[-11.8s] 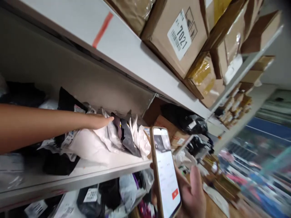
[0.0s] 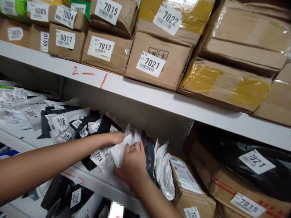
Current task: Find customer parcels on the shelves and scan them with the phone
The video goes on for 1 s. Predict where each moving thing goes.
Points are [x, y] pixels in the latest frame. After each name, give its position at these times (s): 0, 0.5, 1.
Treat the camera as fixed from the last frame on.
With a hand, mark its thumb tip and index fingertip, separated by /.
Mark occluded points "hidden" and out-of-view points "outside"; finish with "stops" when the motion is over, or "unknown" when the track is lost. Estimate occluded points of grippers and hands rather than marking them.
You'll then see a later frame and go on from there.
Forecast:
black mailer bag labeled 7028: [101, 150] [100, 147] [103, 143]
white plastic mailer bag: [121, 151] [124, 145] [120, 147]
left hand: [126, 141]/[125, 143] [117, 143]/[120, 141] [110, 156]/[115, 145]
right hand: [112, 171]/[126, 147] [121, 160]/[125, 151] [117, 164]/[121, 157]

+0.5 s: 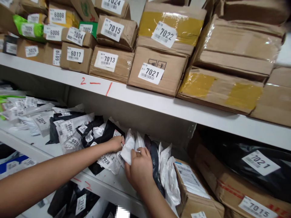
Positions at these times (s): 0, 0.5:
left hand: [121, 147]/[123, 145] [114, 160]/[119, 149]
right hand: [125, 164]/[130, 155] [122, 168]/[125, 161]

